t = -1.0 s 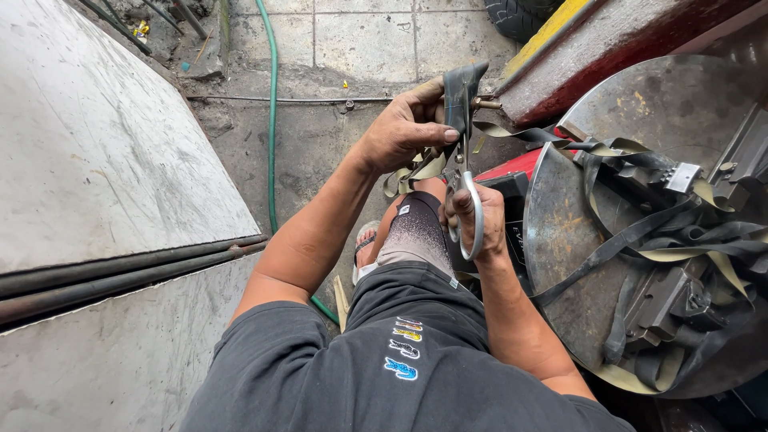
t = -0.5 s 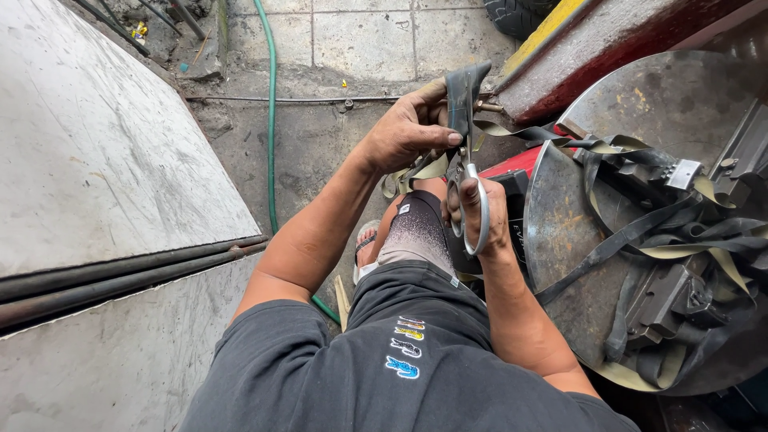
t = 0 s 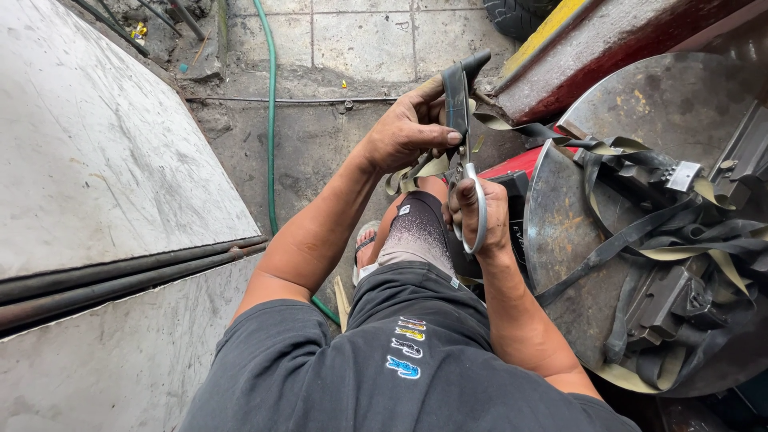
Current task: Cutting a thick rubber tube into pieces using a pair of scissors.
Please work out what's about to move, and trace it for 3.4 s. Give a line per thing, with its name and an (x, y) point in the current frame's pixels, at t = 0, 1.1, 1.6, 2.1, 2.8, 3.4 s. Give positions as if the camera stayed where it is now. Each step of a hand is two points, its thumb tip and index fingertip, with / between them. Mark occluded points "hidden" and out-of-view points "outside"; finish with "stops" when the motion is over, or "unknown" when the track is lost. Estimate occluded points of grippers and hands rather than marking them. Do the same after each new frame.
silver metal scissors: (468, 168) hidden hidden (420, 125) (388, 92) (384, 160)
black rubber tube: (457, 94) (356, 127) (329, 83) (288, 14) (355, 35) (327, 30)
left hand: (457, 142)/(471, 71) (297, 27)/(291, 28) unknown

